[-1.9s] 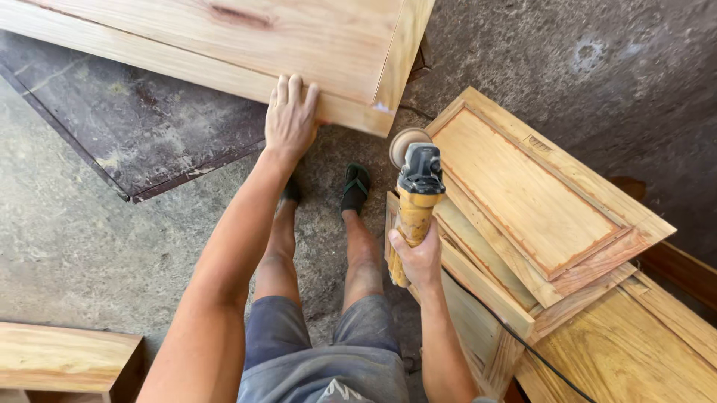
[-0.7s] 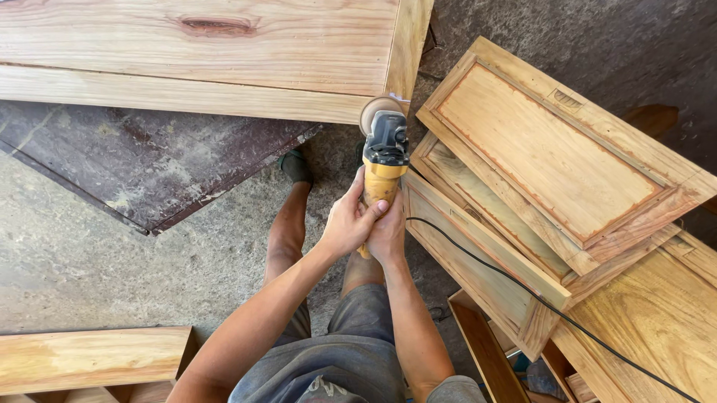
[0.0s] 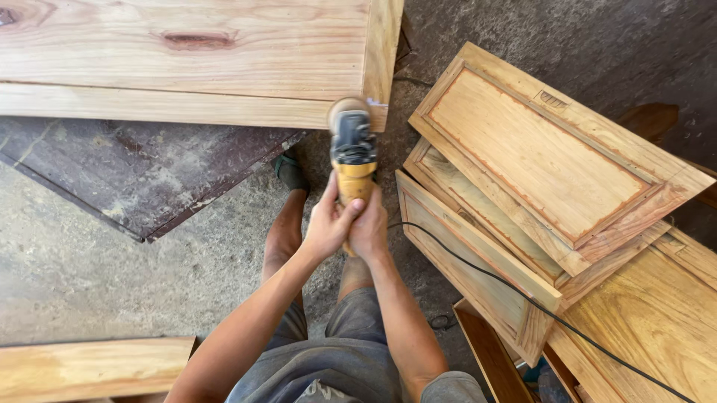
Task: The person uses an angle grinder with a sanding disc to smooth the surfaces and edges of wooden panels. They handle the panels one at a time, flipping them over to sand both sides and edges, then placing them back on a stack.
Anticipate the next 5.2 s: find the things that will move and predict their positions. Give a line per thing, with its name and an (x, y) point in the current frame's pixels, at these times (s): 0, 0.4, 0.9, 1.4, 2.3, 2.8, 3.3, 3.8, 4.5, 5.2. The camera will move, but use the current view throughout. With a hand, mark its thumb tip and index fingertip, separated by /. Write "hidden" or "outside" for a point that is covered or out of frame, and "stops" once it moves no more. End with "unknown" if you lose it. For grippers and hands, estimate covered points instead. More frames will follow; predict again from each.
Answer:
yellow angle grinder with sanding disc: (354, 168) (389, 158) (390, 76) (385, 24) (385, 42) (397, 11) (402, 49) (395, 73) (412, 4) (392, 146)
left hand: (365, 205)/(340, 169) (387, 201)/(363, 159) (391, 124)/(362, 79) (388, 63)/(354, 21) (398, 73)/(361, 42) (404, 50)/(366, 20) (405, 78)/(369, 43) (404, 104)/(368, 71) (417, 40)/(376, 0) (401, 185)/(368, 143)
right hand: (338, 205)/(363, 186) (358, 195)/(383, 176) (359, 125)/(388, 105) (353, 76)/(388, 57) (359, 90)/(394, 65) (367, 68)/(399, 50) (367, 90)/(399, 66) (368, 117)/(400, 96) (381, 58)/(408, 38) (369, 187)/(397, 163)

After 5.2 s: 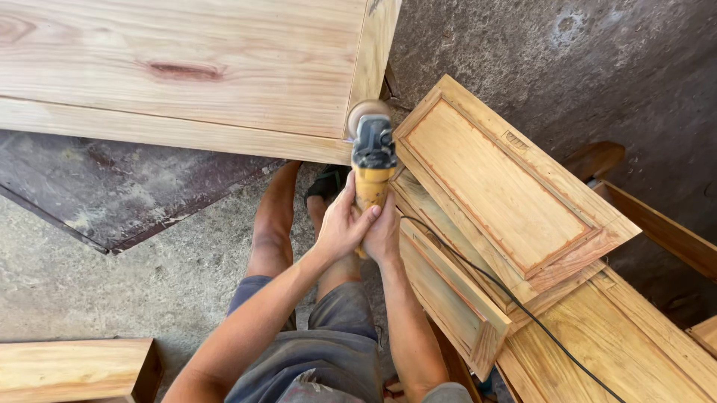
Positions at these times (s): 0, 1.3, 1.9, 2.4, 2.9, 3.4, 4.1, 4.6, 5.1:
yellow angle grinder with sanding disc: (373, 171) (272, 37) (366, 57) (347, 28) (381, 27) (151, 3) (468, 37) (519, 115) (478, 155)
pale framed wooden panel with knots: (174, 50) (174, 50) (174, 50) (174, 50) (174, 50) (174, 50) (174, 50) (174, 50) outside
left hand: (379, 210)/(352, 167) (280, 83)/(253, 39) (367, 97)/(336, 52) (370, 65)/(334, 33) (378, 70)/(348, 29) (182, 40)/(171, 16) (462, 90)/(435, 51) (289, 134)/(296, 91) (196, 85)/(185, 64)
right hand: (350, 206)/(376, 185) (257, 94)/(290, 67) (335, 103)/(369, 79) (334, 82)/(364, 60) (351, 78)/(378, 56) (171, 64)/(205, 40) (437, 86)/(451, 69) (493, 153)/(503, 125) (452, 191)/(461, 168)

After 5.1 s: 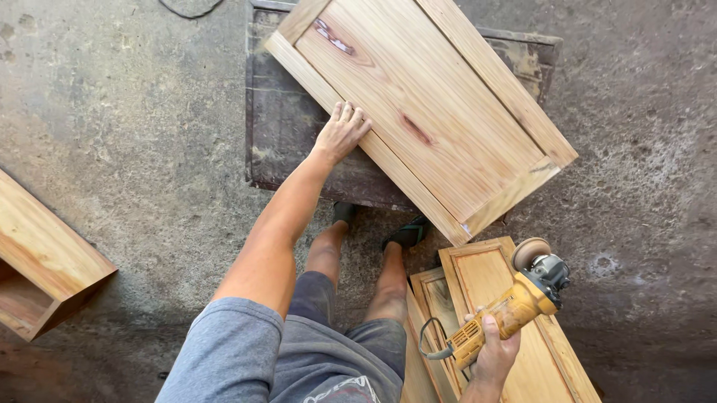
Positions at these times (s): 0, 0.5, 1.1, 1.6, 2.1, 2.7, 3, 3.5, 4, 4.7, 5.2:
yellow angle grinder with sanding disc: (518, 305) (469, 297) (466, 266) (393, 134) (336, 96) (353, 82) (335, 97) (352, 79) (343, 85) (359, 77) (356, 69)
pale framed wooden panel with knots: (414, 101) (408, 108) (392, 116) (338, 101) stops
left hand: (359, 131)/(365, 117) (355, 146)/(361, 136) (355, 186)/(353, 166) (371, 188)/(377, 167) (310, 158)/(272, 127) (308, 168)/(272, 142) (310, 168)/(274, 141) (313, 167)/(277, 141) (316, 163)/(278, 141) (322, 166)/(286, 146) (323, 167)/(287, 147)
right hand: (487, 316)/(498, 305) (434, 314)/(449, 300) (430, 288)/(448, 274) (370, 181)/(385, 158) (340, 133)/(350, 102) (356, 116)/(365, 89) (343, 124)/(349, 94) (351, 114)/(360, 86) (349, 117)/(361, 92) (359, 112)/(370, 84) (357, 107)/(366, 78)

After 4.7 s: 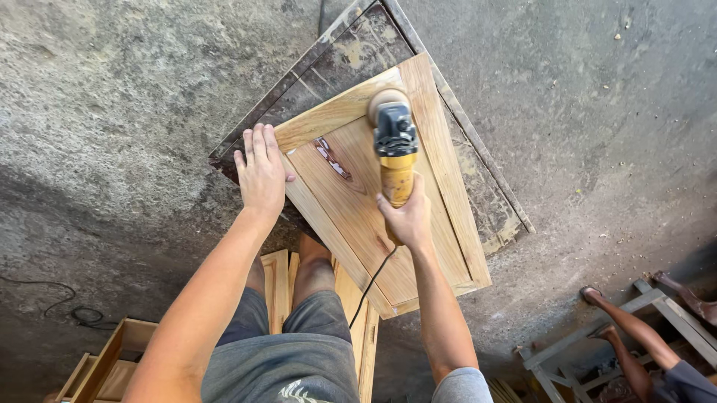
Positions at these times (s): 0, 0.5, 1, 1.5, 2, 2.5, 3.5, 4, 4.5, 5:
yellow angle grinder with sanding disc: (397, 161) (401, 153) (367, 155) (343, 165) (354, 162) (404, 141) (277, 159) (288, 156) (309, 147) (403, 115)
left hand: (288, 172)/(265, 127) (289, 173)/(264, 128) (282, 170)/(260, 128) (286, 175)/(261, 130) (285, 176)/(261, 130) (278, 171)/(259, 132) (281, 194)/(267, 150) (285, 194)/(271, 155) (312, 183)/(297, 149) (404, 151)/(387, 112)
right hand: (376, 195)/(399, 174) (378, 190)/(401, 167) (359, 194)/(382, 169) (344, 202)/(365, 174) (349, 199)/(370, 176) (379, 179)/(400, 164) (260, 190)/(287, 172) (264, 188)/(291, 171) (288, 179)/(312, 163) (383, 149)/(400, 139)

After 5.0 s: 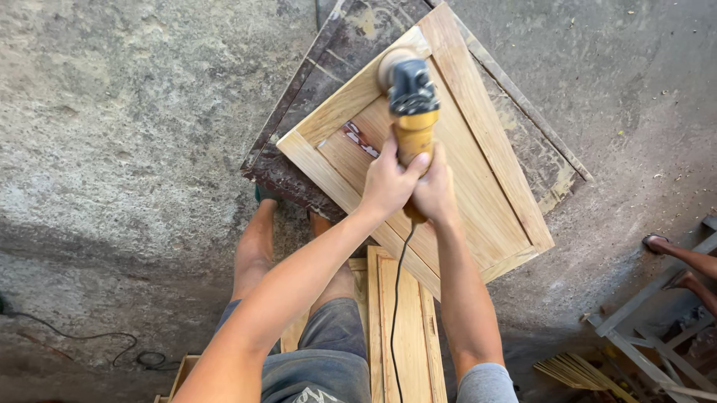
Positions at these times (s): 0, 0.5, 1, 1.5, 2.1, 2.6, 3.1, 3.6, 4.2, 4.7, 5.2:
yellow angle grinder with sanding disc: (414, 121) (392, 118) (285, 183) (295, 198) (290, 192) (257, 184) (296, 208) (342, 243) (284, 187) (278, 203) (322, 217)
left hand: (424, 158)/(397, 122) (402, 156)/(373, 118) (295, 216)/(276, 177) (296, 225)/(286, 184) (283, 225)/(274, 181) (251, 213)/(245, 168) (290, 240)/(287, 198) (331, 266)/(332, 225) (273, 222)/(268, 176) (276, 236)/(270, 190) (318, 252)/(312, 208)
right hand: (402, 160)/(417, 145) (383, 156)/(397, 144) (275, 214)/(296, 194) (279, 217)/(301, 205) (265, 213)/(290, 204) (227, 201)/(257, 192) (266, 225)/(293, 219) (314, 249)/(330, 247) (254, 209)/(280, 200) (254, 224)/(281, 213) (298, 236)/(318, 228)

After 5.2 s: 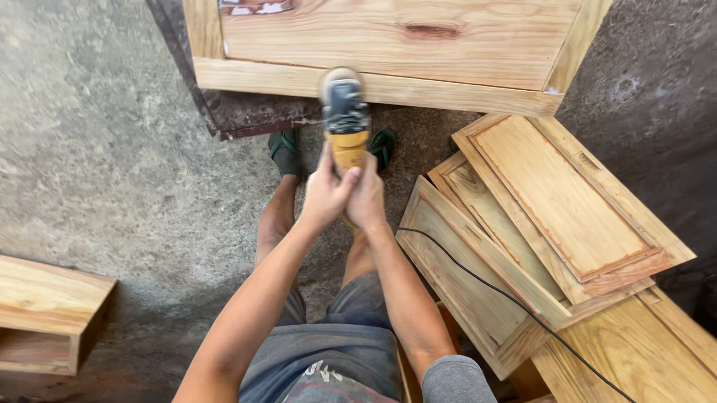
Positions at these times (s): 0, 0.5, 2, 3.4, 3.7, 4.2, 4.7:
yellow angle grinder with sanding disc: (347, 139) (426, 148) (534, 162) (406, 113) outside outside outside
left hand: (362, 173)/(334, 139) (433, 178)/(407, 142) (537, 189)/(513, 153) (425, 146)/(386, 116) (425, 43)/(378, 4) outside outside
right hand: (339, 173)/(359, 154) (407, 176)/(431, 161) (512, 181)/(524, 174) (399, 153)/(415, 128) (393, 57)/(410, 34) outside outside

